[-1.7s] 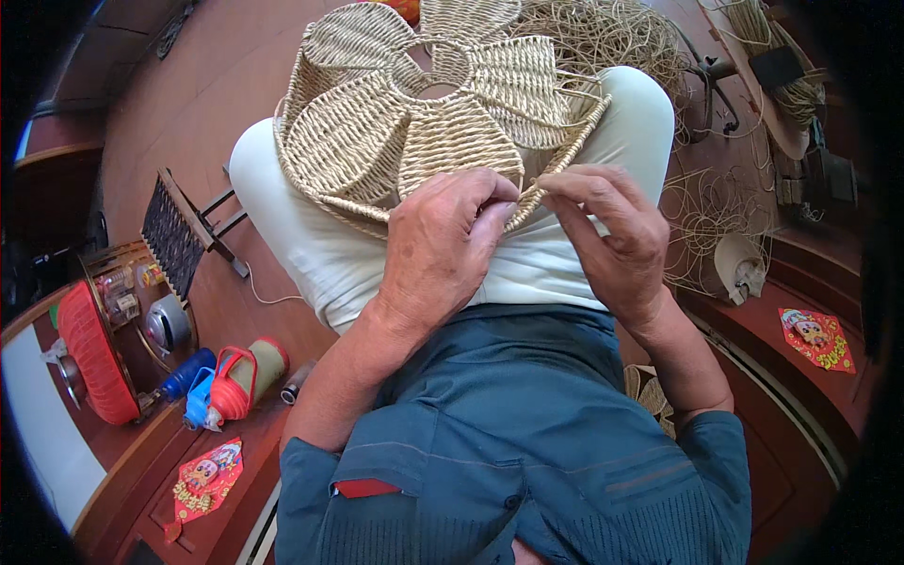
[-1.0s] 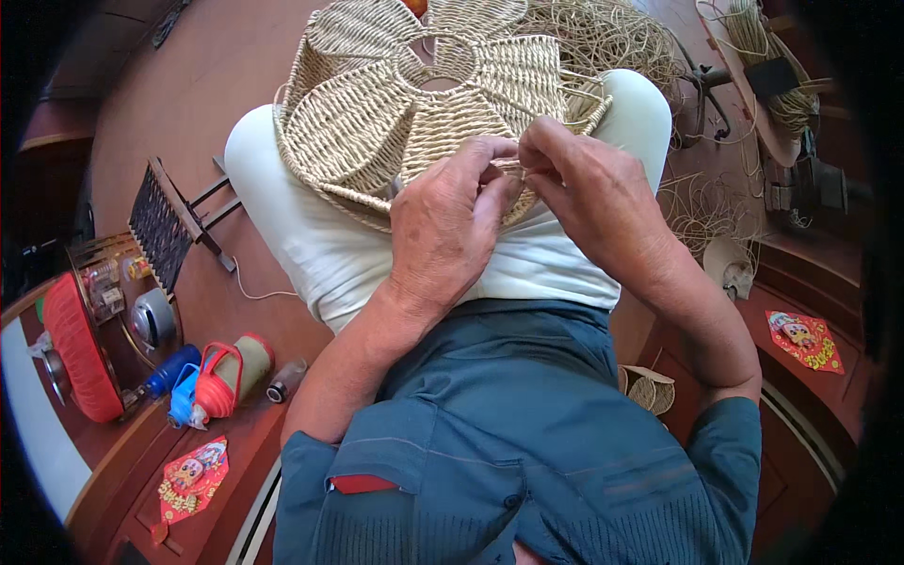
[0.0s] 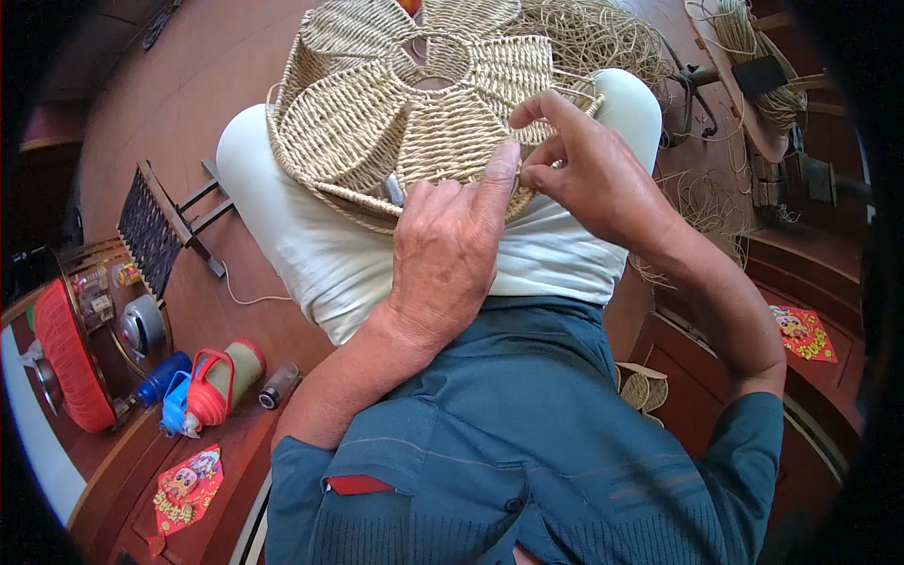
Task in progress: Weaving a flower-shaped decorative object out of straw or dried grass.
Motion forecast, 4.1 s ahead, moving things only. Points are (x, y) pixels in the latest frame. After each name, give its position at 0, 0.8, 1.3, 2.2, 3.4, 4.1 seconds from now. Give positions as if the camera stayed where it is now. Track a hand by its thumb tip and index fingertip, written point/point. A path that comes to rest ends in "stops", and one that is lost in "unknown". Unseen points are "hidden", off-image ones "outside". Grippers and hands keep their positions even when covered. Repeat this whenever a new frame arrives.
long twisted straw cord: (516, 155) (512, 158) (514, 187) (473, 182) (447, 202) (448, 210)
left hand: (490, 204)/(516, 142) (493, 193)/(504, 124) (466, 231)/(508, 182) (434, 228)/(466, 161) (419, 216)/(434, 135) (428, 185)/(445, 139)
right hand: (531, 164)/(522, 118) (529, 183)/(512, 135) (537, 200)/(524, 157) (497, 237)/(484, 214) (470, 220)/(485, 218) (475, 216)/(479, 212)

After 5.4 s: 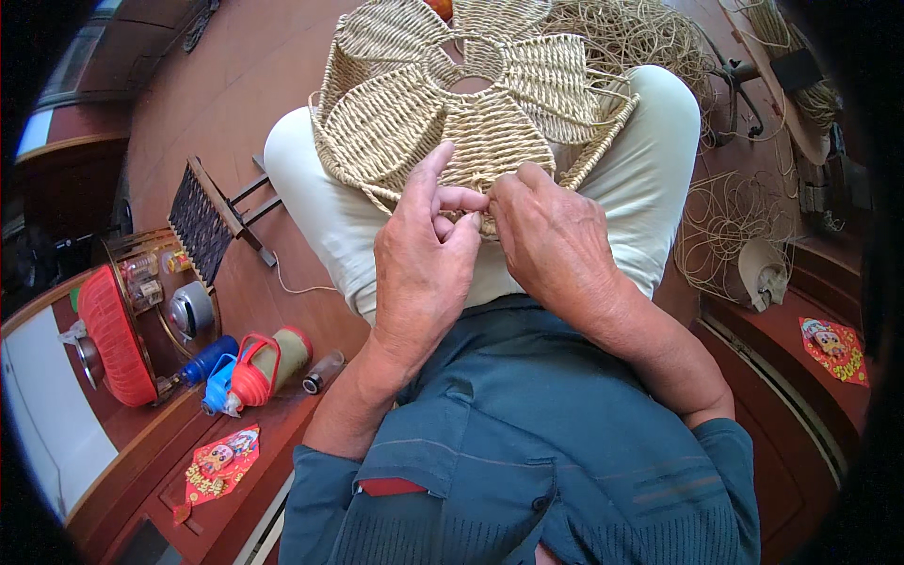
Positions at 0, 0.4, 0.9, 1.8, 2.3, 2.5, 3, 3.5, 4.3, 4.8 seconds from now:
long twisted straw cord: (484, 206) (482, 208) (488, 205) (486, 209) (488, 204) (488, 206) (484, 210) (484, 218) (445, 239) (430, 259)
left hand: (470, 219)/(443, 150) (470, 231)/(432, 169) (460, 236)/(463, 190) (464, 218)/(466, 181) (475, 212)/(473, 197) (475, 212)/(473, 200) (472, 232)/(468, 223) (470, 237)/(468, 230) (441, 241)/(427, 233) (433, 264)/(429, 260)
right hand: (507, 216)/(512, 209) (510, 216)/(513, 208) (508, 208)/(517, 205) (503, 211)/(513, 211) (499, 210)/(506, 212) (501, 210)/(506, 210) (509, 246)/(503, 219) (503, 245)/(507, 234) (532, 237)/(540, 206) (513, 243)/(519, 189)

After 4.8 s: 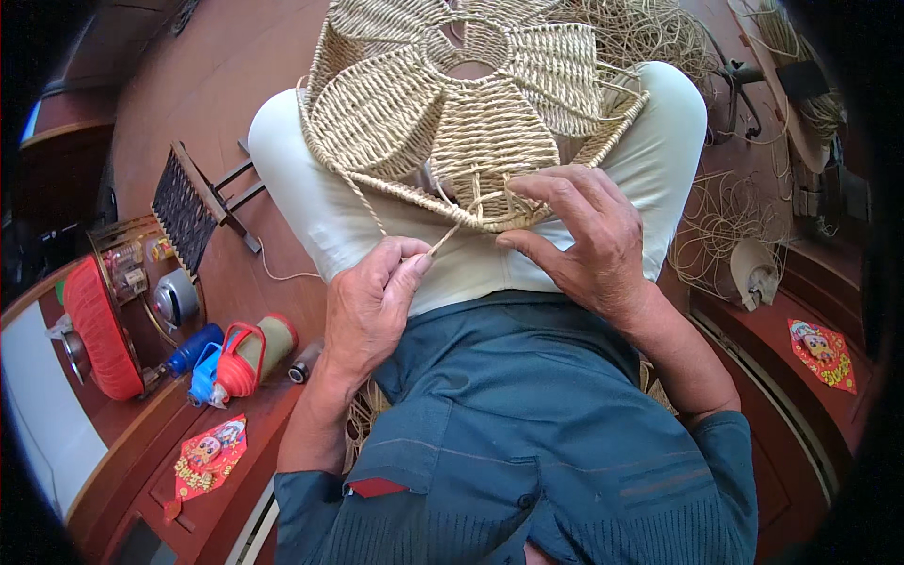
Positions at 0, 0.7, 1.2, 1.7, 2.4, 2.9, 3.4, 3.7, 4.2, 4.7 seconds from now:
flower-shaped woven straw basket: (468, 89) (466, 89) (467, 91) (468, 90) (473, 104) (473, 103) (475, 106) (473, 106) (473, 103) (471, 96)
long twisted straw cord: (421, 251) (416, 251) (409, 266) (405, 277) (411, 294) (472, 217) (438, 224) (443, 232) (442, 237) (432, 237)
left hand: (425, 257)/(420, 252) (410, 259)/(410, 251) (400, 276)/(407, 268) (397, 286)/(405, 281) (406, 307)/(402, 307) (414, 247)/(417, 266) (381, 221)/(375, 246) (389, 225)/(381, 253) (379, 232)/(376, 261) (412, 327)/(404, 326)
right hand: (510, 238)/(519, 182) (496, 236)/(506, 206) (482, 233)/(488, 207) (492, 239)/(501, 189) (502, 253)/(517, 192) (514, 256)/(526, 205) (513, 259)/(528, 211) (509, 259)/(514, 215) (505, 259)/(500, 220) (469, 252)/(471, 233)

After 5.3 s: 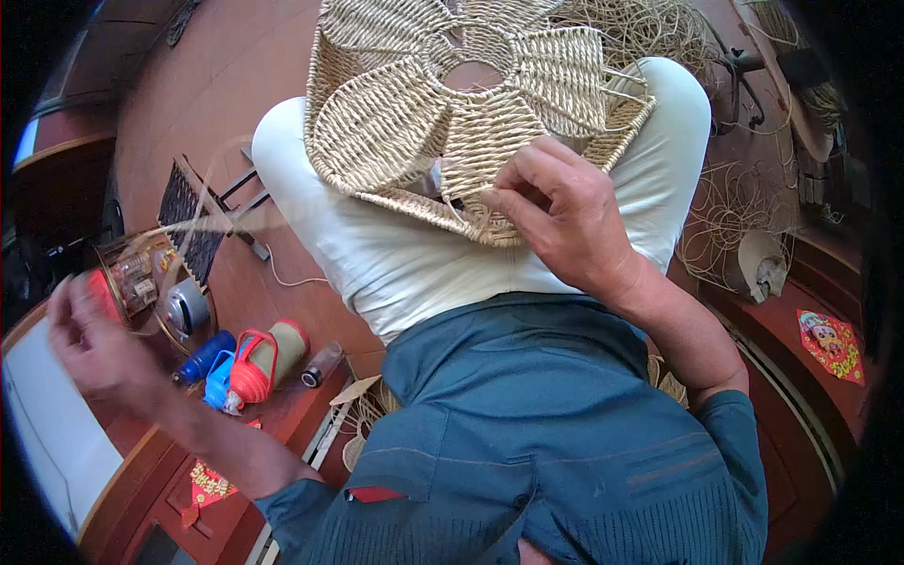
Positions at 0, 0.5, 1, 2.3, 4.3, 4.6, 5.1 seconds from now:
long twisted straw cord: (233, 212) (414, 176) (392, 192) (513, 206) (631, 147) (641, 160) (639, 158)
left hand: (96, 273)/(93, 272) (475, 220)/(464, 218) (480, 233)/(477, 220) (490, 231)/(499, 213) (549, 224)/(538, 214) (543, 236)/(536, 217) (547, 239)/(531, 224)
right hand: (493, 197)/(513, 193) (498, 177)/(513, 179) (508, 193)/(516, 183) (582, 209)/(587, 188) (578, 208)/(580, 172) (560, 195)/(552, 126) (568, 207)/(574, 123)

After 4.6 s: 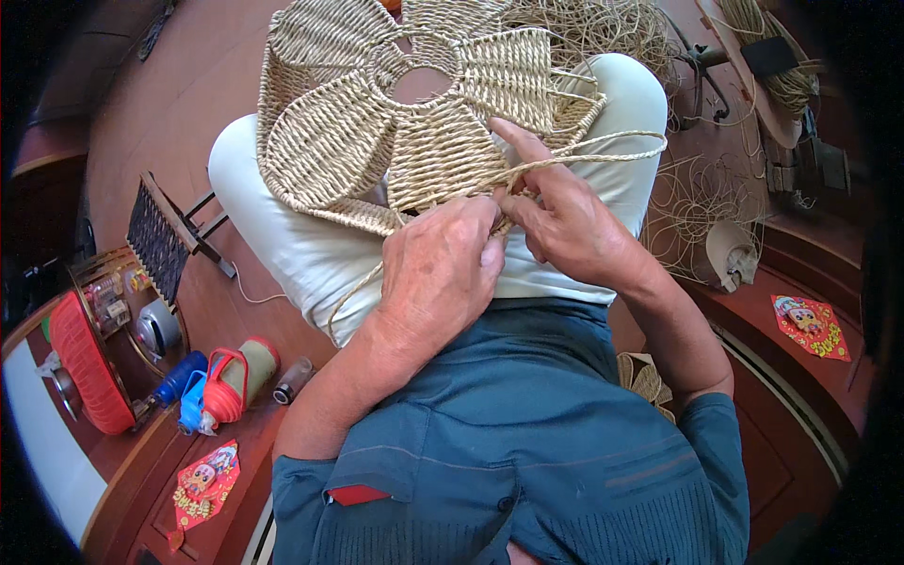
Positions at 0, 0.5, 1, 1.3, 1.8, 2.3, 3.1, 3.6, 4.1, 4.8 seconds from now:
long twisted straw cord: (593, 157) (590, 155) (563, 77) (540, 232) (622, 177) (664, 216) (602, 162) (599, 164) (562, 142) (682, 201)
left hand: (496, 240)/(488, 222) (500, 243)/(482, 229) (492, 238)/(479, 228) (501, 245)/(486, 230) (511, 236)/(515, 232) (497, 217)/(488, 215) (502, 229)/(497, 213) (499, 234)/(491, 220) (505, 231)/(496, 219) (494, 215)/(485, 212)
right hand: (510, 197)/(501, 129) (519, 210)/(522, 124) (512, 234)/(533, 184) (572, 229)/(571, 191) (730, 179)/(732, 164) (802, 230)/(798, 226) (518, 197)/(510, 128) (521, 201)/(503, 127) (549, 239)/(551, 197) (794, 217)/(793, 215)

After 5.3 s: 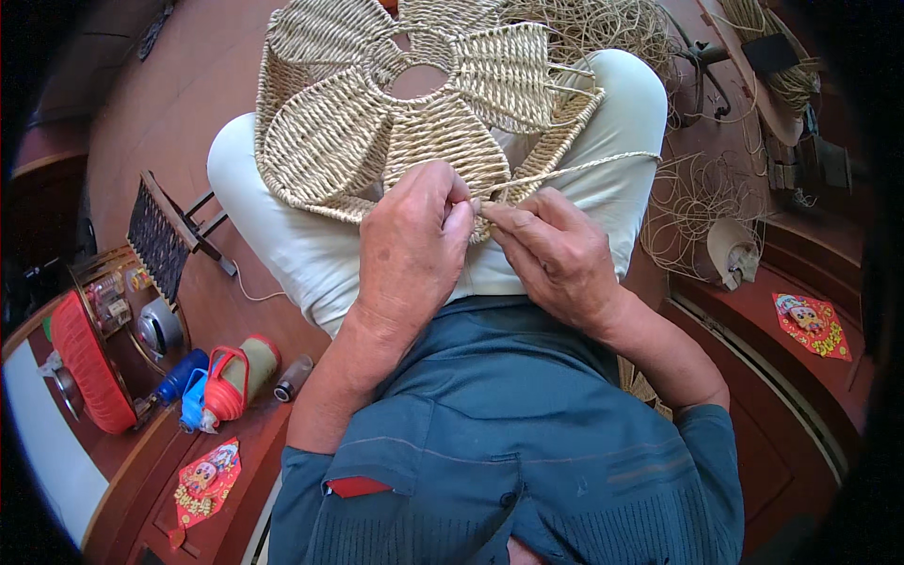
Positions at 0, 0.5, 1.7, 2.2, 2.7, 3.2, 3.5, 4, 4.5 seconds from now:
long twisted straw cord: (586, 165) (578, 163) (376, 189) (388, 168) (399, 176) (430, 172) (433, 182) (435, 180) (293, 283)
left hand: (467, 200)/(452, 201) (450, 216)/(454, 166) (306, 124)/(314, 110) (365, 181)/(352, 183) (396, 207)/(378, 204) (396, 222)/(378, 227) (408, 245)/(384, 249) (399, 236)/(370, 203) (165, 325)/(181, 316)
right hand: (502, 233)/(488, 205) (491, 243)/(474, 214) (450, 252)/(426, 221) (438, 254)/(420, 224) (438, 253)/(425, 222) (437, 254)/(425, 224) (437, 254)/(429, 228) (438, 251)/(429, 228) (407, 259)/(400, 244)

